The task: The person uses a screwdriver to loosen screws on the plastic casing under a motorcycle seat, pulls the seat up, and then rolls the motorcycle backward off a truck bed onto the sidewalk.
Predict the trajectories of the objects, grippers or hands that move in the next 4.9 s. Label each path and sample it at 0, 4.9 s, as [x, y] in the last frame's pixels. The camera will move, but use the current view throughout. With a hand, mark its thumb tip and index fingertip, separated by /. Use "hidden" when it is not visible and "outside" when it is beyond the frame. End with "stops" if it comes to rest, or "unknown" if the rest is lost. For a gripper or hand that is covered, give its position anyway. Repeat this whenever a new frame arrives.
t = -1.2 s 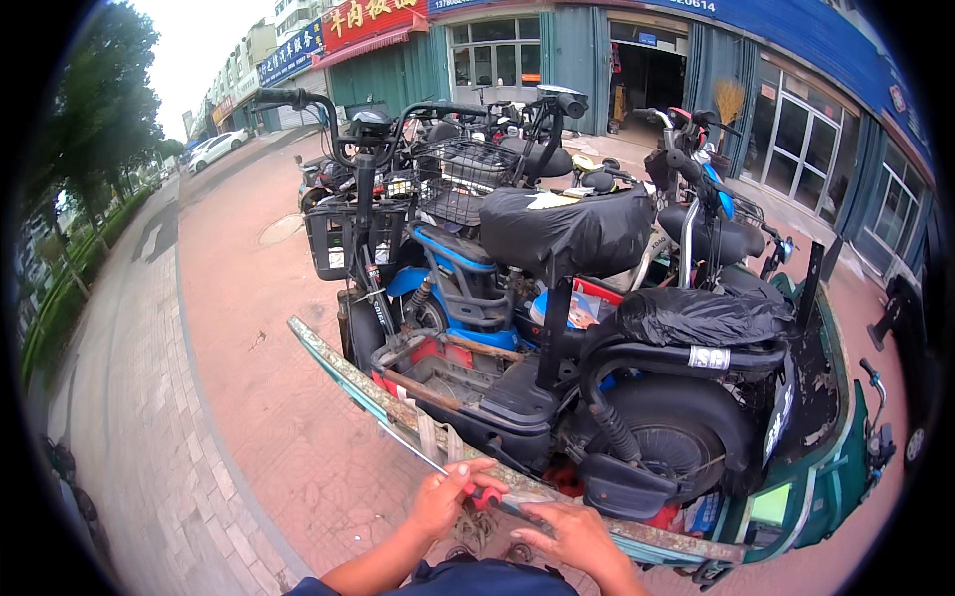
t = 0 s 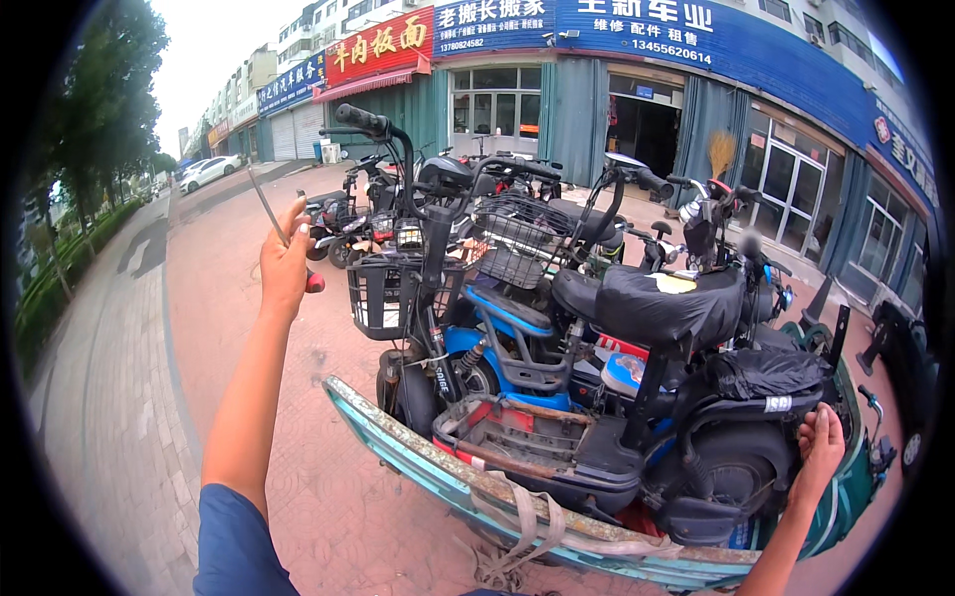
red and black handled screwdriver: [291, 247] [519, 376]
black electric scooter with basket and plastic-wrapped seat: [615, 425] [583, 456]
left hand: [305, 230]/[302, 204] [533, 352]/[537, 348]
right hand: [825, 412]/[820, 405] [747, 493]/[748, 498]

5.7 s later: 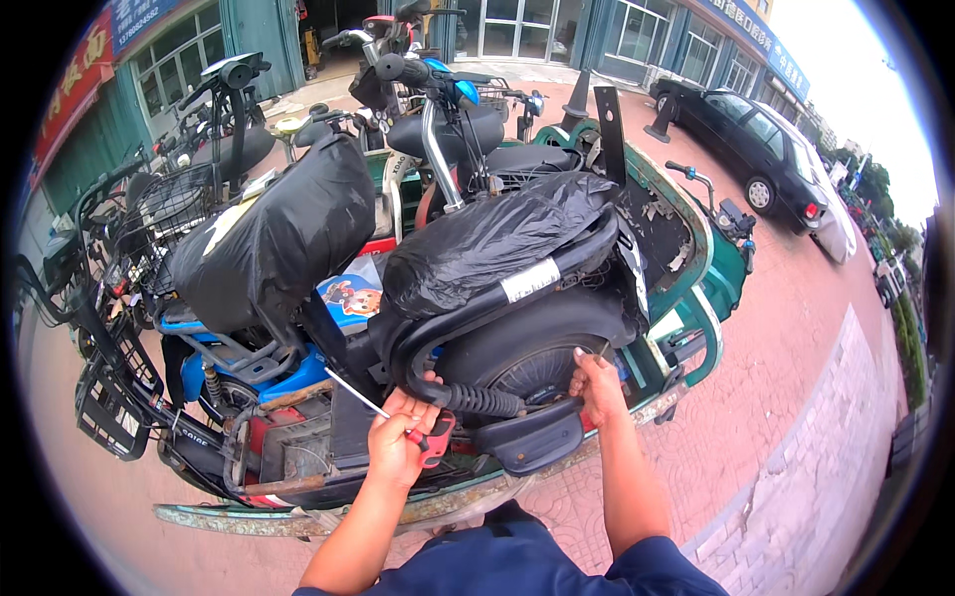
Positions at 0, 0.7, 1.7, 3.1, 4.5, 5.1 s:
red and black handled screwdriver: [388, 417] [411, 419] [364, 420] [189, 470] [147, 443] [147, 399]
black electric scooter with basket and plastic-wrapped seat: [351, 384] [364, 364] [320, 378] [149, 450] [183, 437] [169, 444]
left hand: [415, 419]/[421, 376] [431, 383]/[417, 376] [384, 377]/[383, 374] [187, 437]/[191, 433] [125, 418]/[140, 405] [124, 366]/[138, 349]
right hand: [579, 352]/[585, 365] [590, 354]/[584, 363] [604, 329]/[599, 371] [324, 446]/[339, 497] [339, 444]/[351, 482] [345, 445]/[355, 482]

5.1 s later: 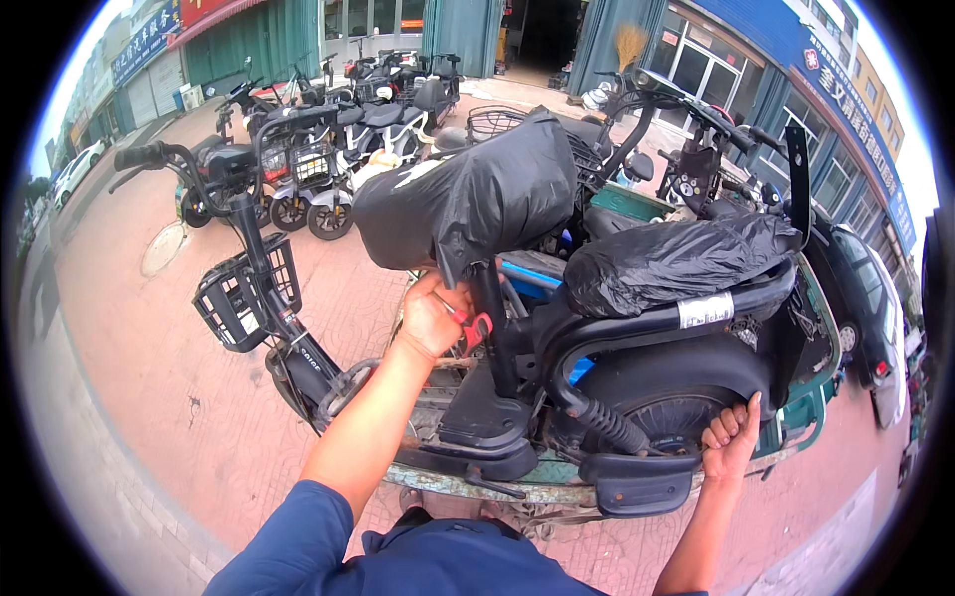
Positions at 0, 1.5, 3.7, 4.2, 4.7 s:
red and black handled screwdriver: [455, 316] hidden [329, 220] [373, 231] [404, 253]
black electric scooter with basket and plastic-wrapped seat: [500, 380] [493, 411] [468, 371] [425, 360] [422, 375]
right hand: [763, 395]/[744, 424] [771, 389]/[751, 415] [654, 150]/[669, 155] [489, 115]/[513, 150] [517, 136]/[511, 160]

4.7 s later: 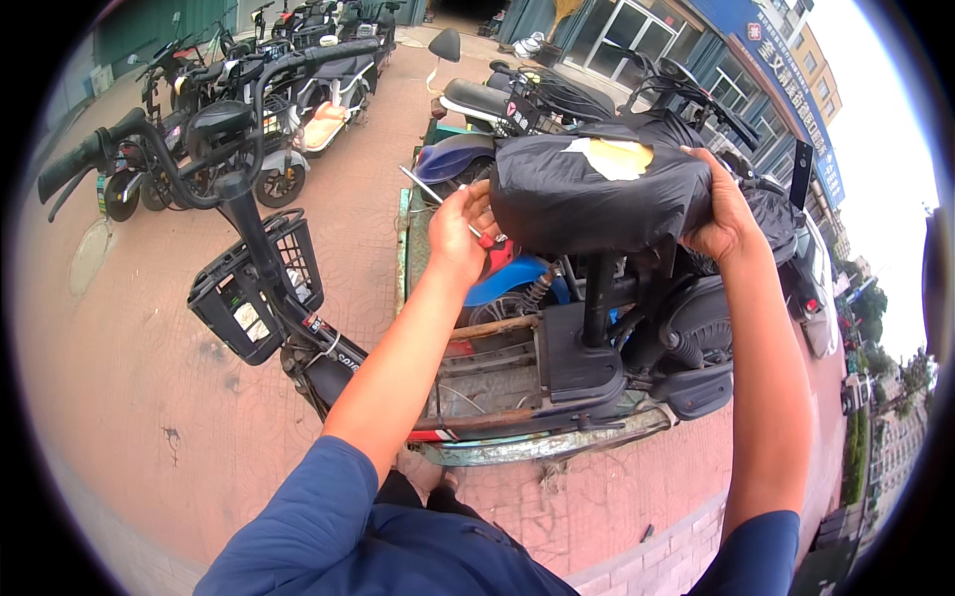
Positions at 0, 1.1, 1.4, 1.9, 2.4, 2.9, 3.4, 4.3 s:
red and black handled screwdriver: [463, 221] [114, 191] [113, 192] [52, 237] [80, 221] [80, 429] [128, 496] [128, 496]
black electric scooter with basket and plastic-wrapped seat: [579, 346] [587, 349] [591, 364] [600, 420] [521, 410] [308, 398] [333, 364] [267, 369]
left hand: [460, 189]/[485, 186] [134, 128]/[125, 137] [126, 133]/[120, 137] [43, 262]/[39, 243] [64, 232]/[62, 203] [63, 362]/[50, 326] [114, 357]/[100, 358] [129, 382]/[125, 382]
right hand: [686, 146]/[667, 159] [690, 157]/[670, 172] [689, 148]/[673, 161] [761, 218]/[735, 218] [724, 179]/[699, 183] [750, 262]/[717, 252] [431, 172]/[433, 179] [317, 172]/[354, 189]

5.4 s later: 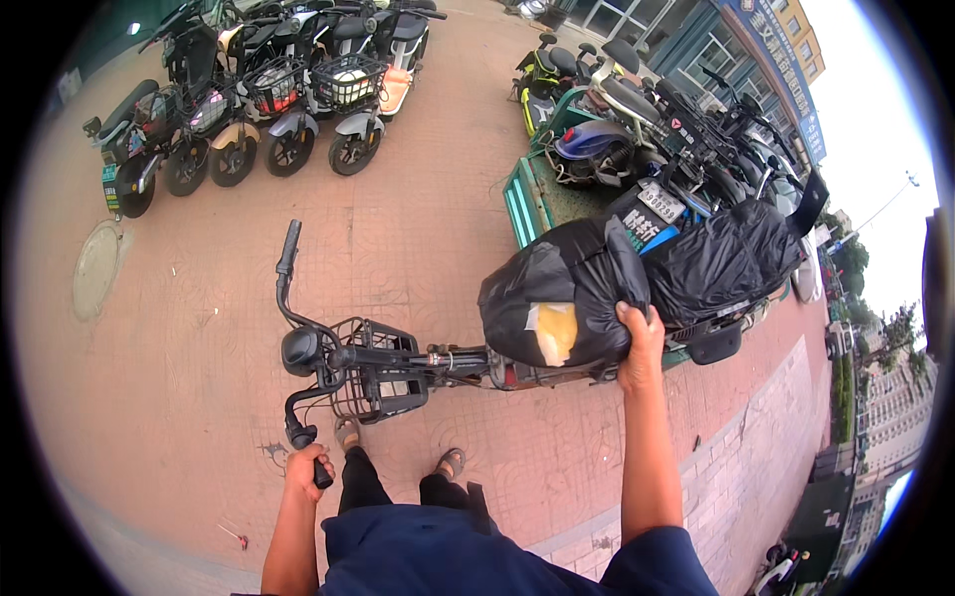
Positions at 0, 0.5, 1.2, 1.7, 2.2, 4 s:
red and black handled screwdriver: [237, 538] [237, 538] [237, 538] [237, 538] [237, 538] [261, 535]
black electric scooter with basket and plastic-wrapped seat: [545, 350] [470, 378] [262, 412] [220, 435] [177, 500] [235, 465]
left hand: [323, 447]/[321, 451] [259, 392]/[262, 396] [181, 333]/[182, 335] [154, 400]/[157, 404] [202, 516]/[199, 503] [275, 537]/[273, 536]
right hand: [626, 307]/[626, 297] [560, 301]/[549, 296] [387, 424]/[409, 411] [293, 474]/[304, 463] [179, 519]/[191, 508] [105, 482]/[110, 467]

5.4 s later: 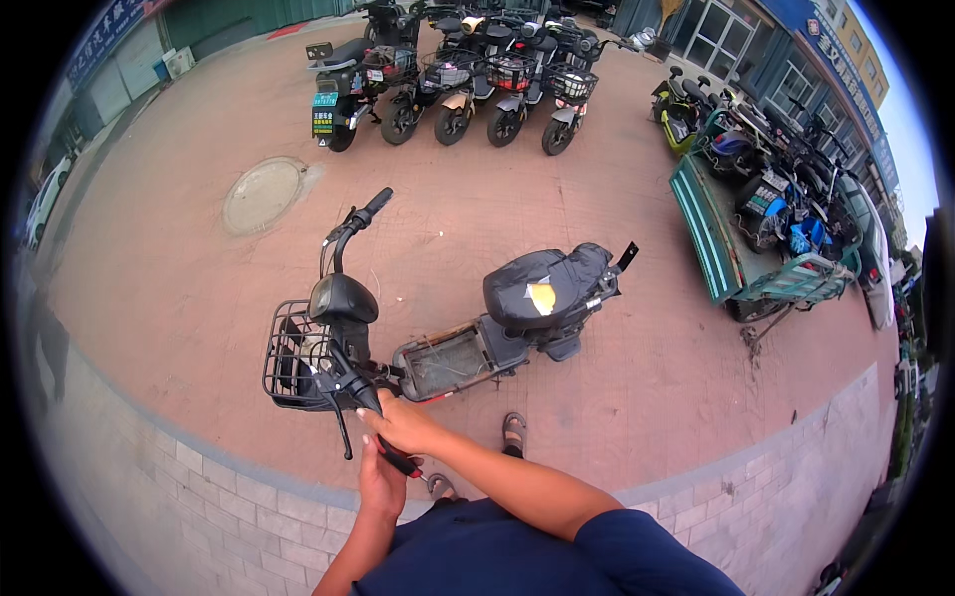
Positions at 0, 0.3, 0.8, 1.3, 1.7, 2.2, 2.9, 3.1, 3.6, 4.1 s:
red and black handled screwdriver: [400, 462] [363, 441] [387, 454] [377, 464] [384, 464] [394, 444] [402, 444] [407, 447] [430, 446] hidden
black electric scooter with basket and plastic-wrapped seat: [492, 346] [494, 323] [495, 315] [499, 296] [496, 299] [495, 296] [485, 340] [476, 351] [435, 352] [393, 357]
left hand: [362, 436]/[393, 429] [378, 418]/[374, 423] [395, 446]/[372, 441] [380, 460]/[349, 466] [384, 461]/[354, 467] [400, 442]/[382, 443] [422, 423]/[413, 437] [424, 427]/[416, 442] [448, 420]/[432, 435] [404, 389]/[390, 404]
right hand: [362, 412]/[382, 408] [374, 439]/[368, 443] [577, 275]/[583, 268] [574, 272]/[581, 253] [584, 288]/[595, 268] [570, 279]/[578, 264] [447, 280]/[447, 251] [368, 257]/[376, 219] [313, 234]/[345, 207] [255, 250]/[255, 226]

